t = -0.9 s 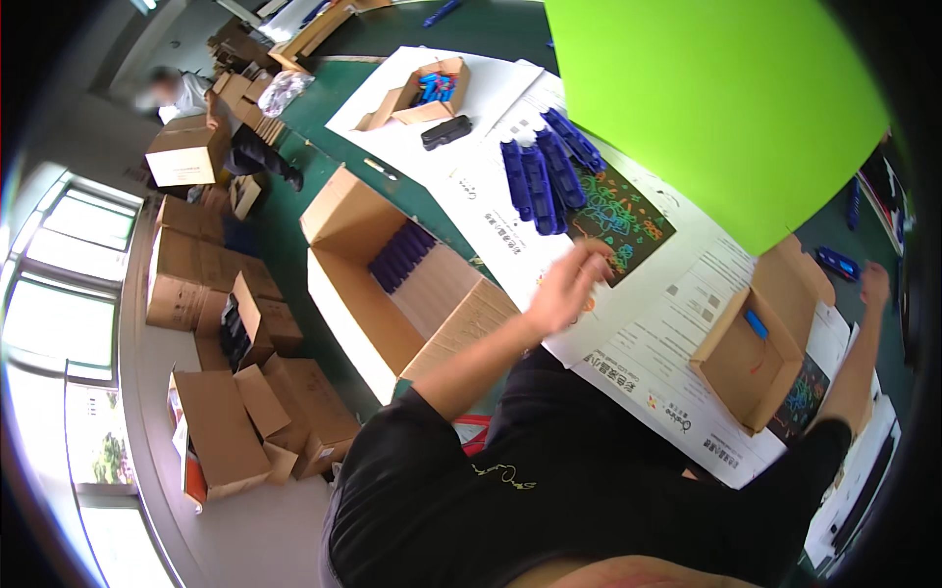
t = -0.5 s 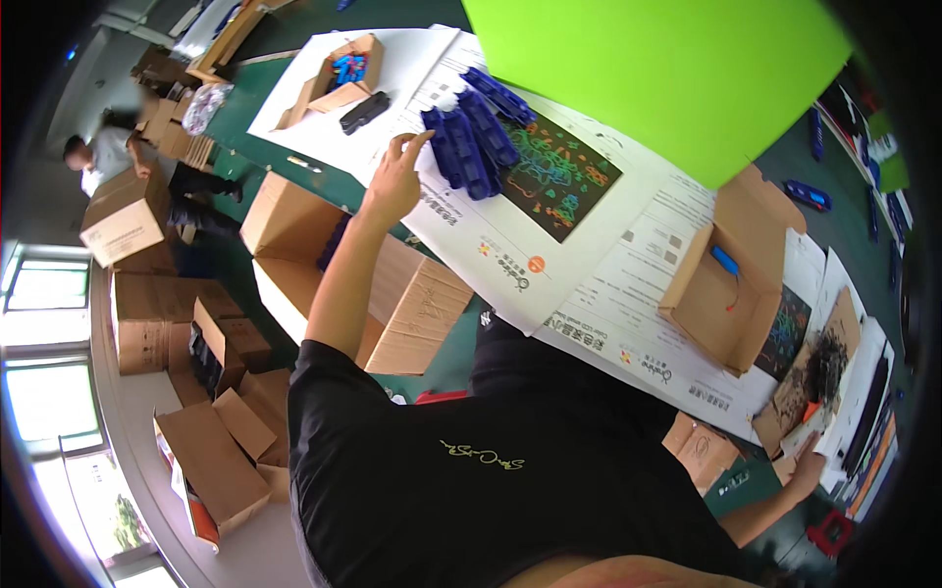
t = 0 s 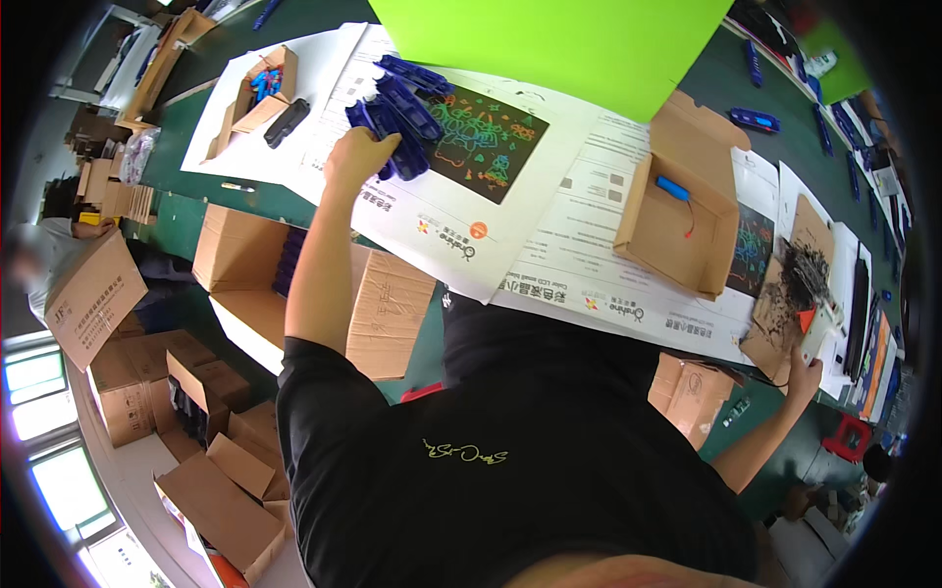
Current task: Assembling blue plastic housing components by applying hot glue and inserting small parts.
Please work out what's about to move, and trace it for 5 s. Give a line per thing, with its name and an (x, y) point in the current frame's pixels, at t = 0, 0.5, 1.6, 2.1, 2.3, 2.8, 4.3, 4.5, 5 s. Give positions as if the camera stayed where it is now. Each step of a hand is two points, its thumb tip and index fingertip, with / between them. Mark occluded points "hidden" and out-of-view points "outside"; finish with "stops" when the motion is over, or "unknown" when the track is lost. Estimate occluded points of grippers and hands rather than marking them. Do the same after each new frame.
blue plastic housing: (397, 138) (476, 159) (588, 220) (589, 210) (599, 215) (605, 223) (549, 211) (570, 217) (585, 222)
white hot glue gun: (817, 312) (816, 281) (722, 262) (700, 288) (716, 268) (729, 273) (787, 323) stops
light blue battery with red wire: (671, 188) (671, 188) (671, 188) (671, 188) (671, 188) (671, 188) (683, 177) (629, 214) (597, 212)
left hand: (399, 140)/(374, 152) (458, 161)/(469, 161) (568, 212)/(594, 209) (565, 202)/(594, 202) (575, 206)/(600, 205) (580, 211)/(610, 217) (524, 207)/(559, 207) (544, 214)/(580, 214) (568, 221)/(595, 215)
right hand: (797, 351)/(807, 357) (798, 319)/(800, 313) (703, 327)/(697, 302) (691, 350)/(686, 331) (697, 333)/(692, 312) (715, 337)/(716, 282) (680, 201)/(675, 165) (640, 216)/(629, 184) (605, 211)/(603, 188)

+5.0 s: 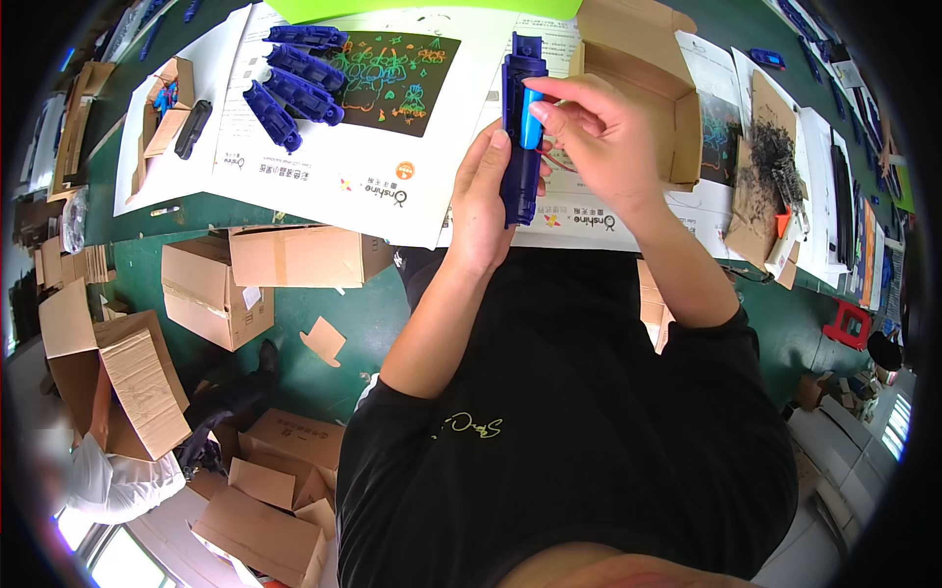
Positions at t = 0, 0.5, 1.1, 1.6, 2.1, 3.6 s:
blue plastic housing: (520, 132) (534, 141) outside (677, 6) stops
white hot glue gun: (787, 209) (787, 209) (787, 209) (787, 209) (793, 208) (714, 174)
light blue battery with red wire: (531, 119) (531, 121) (636, 33) (676, 6) stops
blue plastic housing: (272, 118) (272, 118) (272, 118) (272, 118) (287, 144) (522, 141)
left hand: (498, 134)/(530, 122) (532, 141)/(540, 138) (497, 168)/(496, 150) (430, 151)/(427, 128) (286, 152)/(297, 135) (489, 138)/(543, 149)
right hand: (538, 113)/(530, 88) (540, 122)/(531, 95) outside/(687, 6) (810, 101)/(812, 99) (785, 228)/(781, 244) (719, 257)/(705, 199)

